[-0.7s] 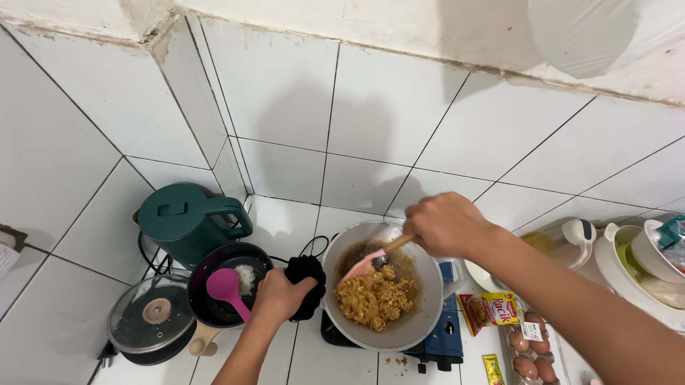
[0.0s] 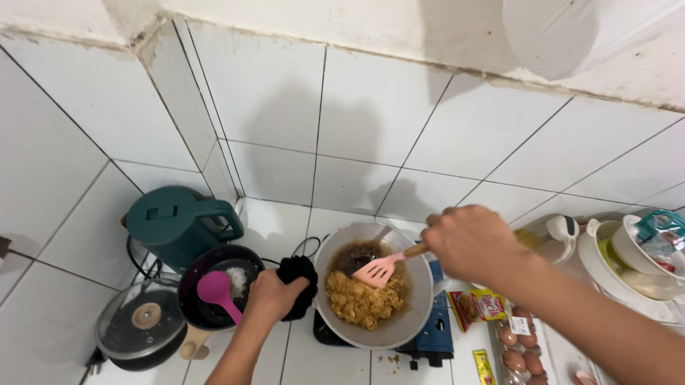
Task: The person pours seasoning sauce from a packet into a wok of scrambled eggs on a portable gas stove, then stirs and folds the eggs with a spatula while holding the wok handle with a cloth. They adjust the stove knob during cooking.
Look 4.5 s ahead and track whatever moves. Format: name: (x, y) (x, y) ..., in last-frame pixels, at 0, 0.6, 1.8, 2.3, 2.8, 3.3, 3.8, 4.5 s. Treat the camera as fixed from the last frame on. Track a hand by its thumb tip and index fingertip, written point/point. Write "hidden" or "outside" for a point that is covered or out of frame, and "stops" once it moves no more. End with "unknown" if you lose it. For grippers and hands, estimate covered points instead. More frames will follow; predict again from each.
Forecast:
pink spatula with wooden handle: (394, 259) (403, 291) (385, 313) (395, 319) (422, 296) (396, 263) (402, 297) (411, 293)
right hand: (445, 246)/(449, 249) (446, 288)/(456, 293) (439, 342)/(437, 338) (446, 349)/(446, 343) (478, 324)/(480, 329) (460, 272)/(447, 263) (463, 317)/(440, 301) (468, 316)/(476, 315)

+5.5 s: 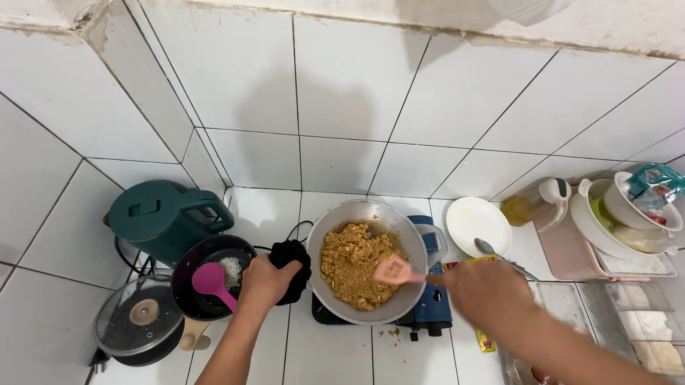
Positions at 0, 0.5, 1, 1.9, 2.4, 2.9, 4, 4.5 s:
pink spatula with wooden handle: (413, 276) (389, 276) (394, 317) (383, 275) (385, 305) (422, 272) (363, 232) (419, 263)
right hand: (462, 292)/(462, 290) (421, 284)/(435, 288) (458, 321)/(457, 320) (432, 292)/(435, 293) (429, 306)/(441, 304) (484, 279)/(494, 283) (407, 223)/(406, 217) (446, 254)/(449, 241)

